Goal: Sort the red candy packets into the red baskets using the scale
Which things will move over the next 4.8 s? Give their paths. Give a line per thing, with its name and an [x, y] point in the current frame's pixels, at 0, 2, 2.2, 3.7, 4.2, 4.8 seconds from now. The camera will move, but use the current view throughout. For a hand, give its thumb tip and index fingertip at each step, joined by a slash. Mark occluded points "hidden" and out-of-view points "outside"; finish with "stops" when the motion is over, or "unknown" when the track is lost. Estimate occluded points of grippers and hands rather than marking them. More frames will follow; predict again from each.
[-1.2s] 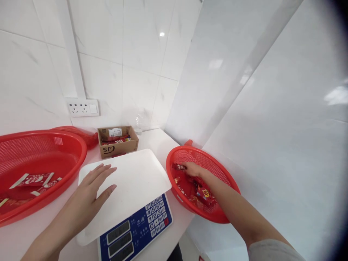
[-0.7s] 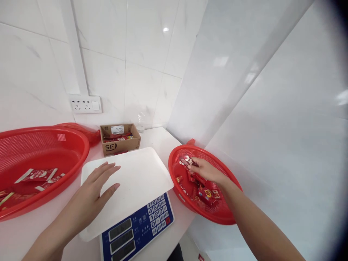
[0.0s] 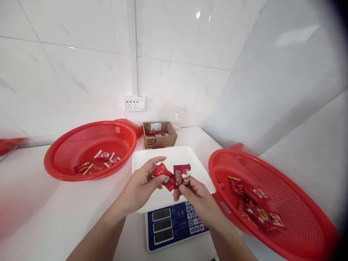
dark red candy packet: [182, 175] [171, 173] stops
small red packet with round logo: [164, 175] [158, 177] [158, 177] [154, 178] [156, 175] hidden
larger red packet with yellow label: [261, 216] hidden hidden hidden hidden [253, 187]
left hand: [166, 174]/[166, 159] [160, 187]/[164, 180] [160, 186]/[163, 179] [154, 183]/[160, 171] [157, 186]/[165, 177] [157, 186]/[165, 175]

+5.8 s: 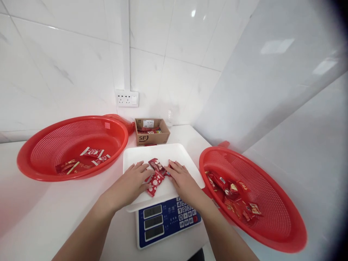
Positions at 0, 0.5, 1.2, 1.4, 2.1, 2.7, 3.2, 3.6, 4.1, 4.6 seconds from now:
dark red candy packet: [156, 165] [152, 164] [152, 162] [151, 161] [151, 162] [151, 161] stops
red polka-dot candy packet: [155, 183] [158, 180] [161, 180] [159, 183] [161, 178] [162, 182] [166, 181] [163, 179] stops
larger red packet with yellow label: [167, 172] [170, 167] [173, 160] [174, 161] [172, 160] [167, 162] [166, 163] [164, 162] stops
left hand: [148, 182]/[156, 174] [150, 177]/[155, 175] [151, 178]/[153, 175] [148, 179]/[152, 178] [155, 179]/[155, 166] [156, 179]/[155, 166] [148, 176]/[152, 172] [150, 177]/[153, 166] [147, 178]/[154, 169] [147, 180]/[153, 171]
right hand: [171, 176]/[163, 167] [163, 169]/[158, 160] [167, 174]/[158, 167] [159, 174]/[151, 164] [163, 178]/[161, 164] [162, 182]/[157, 170] [174, 179]/[163, 171] [169, 177]/[160, 169] [167, 178]/[162, 172] [169, 181]/[163, 177]

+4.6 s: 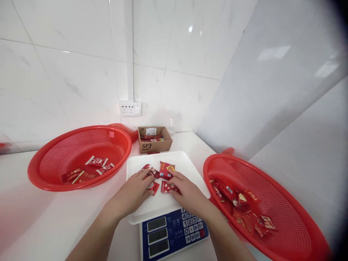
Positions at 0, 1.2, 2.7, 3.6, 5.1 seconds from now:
left hand: [150, 189]/[157, 180] [157, 192]/[159, 190] [155, 182]/[155, 175] [151, 188]/[156, 178] [153, 188]/[156, 181]
right hand: [173, 190]/[167, 187] [169, 196]/[162, 183] [165, 182]/[163, 171] [163, 193]/[161, 174] [166, 194]/[160, 181]

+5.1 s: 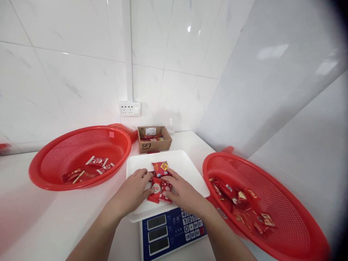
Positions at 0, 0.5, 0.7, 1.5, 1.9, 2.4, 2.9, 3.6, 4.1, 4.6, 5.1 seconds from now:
dark red candy packet: [153, 175] [152, 174] [152, 174] [152, 173] [152, 174] [152, 178] [152, 179] [149, 177] [148, 179] [147, 180] [146, 182]
small red packet with round logo: [156, 190] [156, 189] [156, 190] [158, 189] [159, 188] [165, 191] [163, 189] [165, 182] [171, 186] [175, 172] [163, 171]
larger red packet with yellow label: [160, 169] [161, 169] [161, 169] [160, 167] [160, 167] [159, 169] [159, 169] [158, 170] [159, 171] [160, 176] [166, 189]
left hand: [152, 187]/[156, 180] [154, 186]/[158, 179] [153, 186]/[157, 178] [156, 185]/[157, 179] [151, 181]/[155, 178] [147, 179]/[154, 182] [149, 183]/[155, 181] [149, 180]/[154, 170] [153, 183]/[157, 172] [149, 183]/[159, 179] [146, 182]/[154, 177]
right hand: [165, 193]/[159, 180] [168, 191]/[164, 176] [171, 189]/[164, 176] [166, 189]/[159, 177] [162, 191]/[158, 175] [172, 192]/[158, 180] [166, 188]/[159, 174] [168, 187]/[157, 174] [171, 185]/[167, 174] [176, 172]/[171, 165] [167, 172]/[162, 163]

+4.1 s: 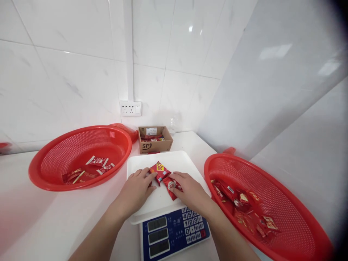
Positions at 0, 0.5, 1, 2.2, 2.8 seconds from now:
small red packet with round logo: [172, 187] [177, 174] [165, 172] [160, 172] [159, 170]
larger red packet with yellow label: [160, 172] [161, 177] [167, 191] stops
left hand: [154, 185]/[158, 173] [150, 185]/[160, 180] [147, 184]/[155, 179] [160, 194]/[166, 181] [160, 191]/[162, 178]
right hand: [173, 187]/[168, 175] [177, 173]/[172, 166] [168, 173]/[163, 163] [170, 179]/[169, 173] [185, 174]/[183, 155]

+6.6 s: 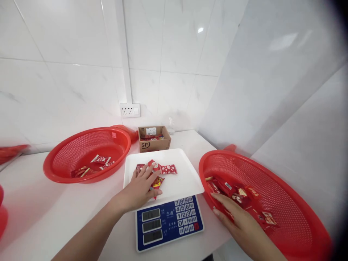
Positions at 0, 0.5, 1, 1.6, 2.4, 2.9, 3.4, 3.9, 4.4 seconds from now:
dark red candy packet: [140, 168] hidden hidden hidden [143, 168] [161, 165] [164, 168] [166, 166] [167, 167]
small red packet with round logo: [154, 165] [161, 165] [168, 166] [169, 169] [170, 176] hidden hidden hidden hidden
red polka-dot candy packet: [169, 170] [170, 171] [163, 182] [157, 179] [152, 165] [149, 157] hidden hidden hidden
larger red packet with yellow label: [156, 183] [155, 185] [150, 181] hidden hidden [149, 174] [155, 173] [158, 179] [158, 178]
left hand: [161, 191]/[161, 172] [173, 178]/[170, 165] [168, 176]/[169, 164] [165, 180]/[163, 173] [171, 182]/[173, 175] [155, 155]/[152, 159] [162, 176]/[161, 165] [165, 169]/[165, 161] [164, 169]/[162, 163]
right hand: [215, 207]/[211, 194] [212, 211]/[206, 194] [212, 215]/[207, 198] [213, 211]/[207, 195] stops

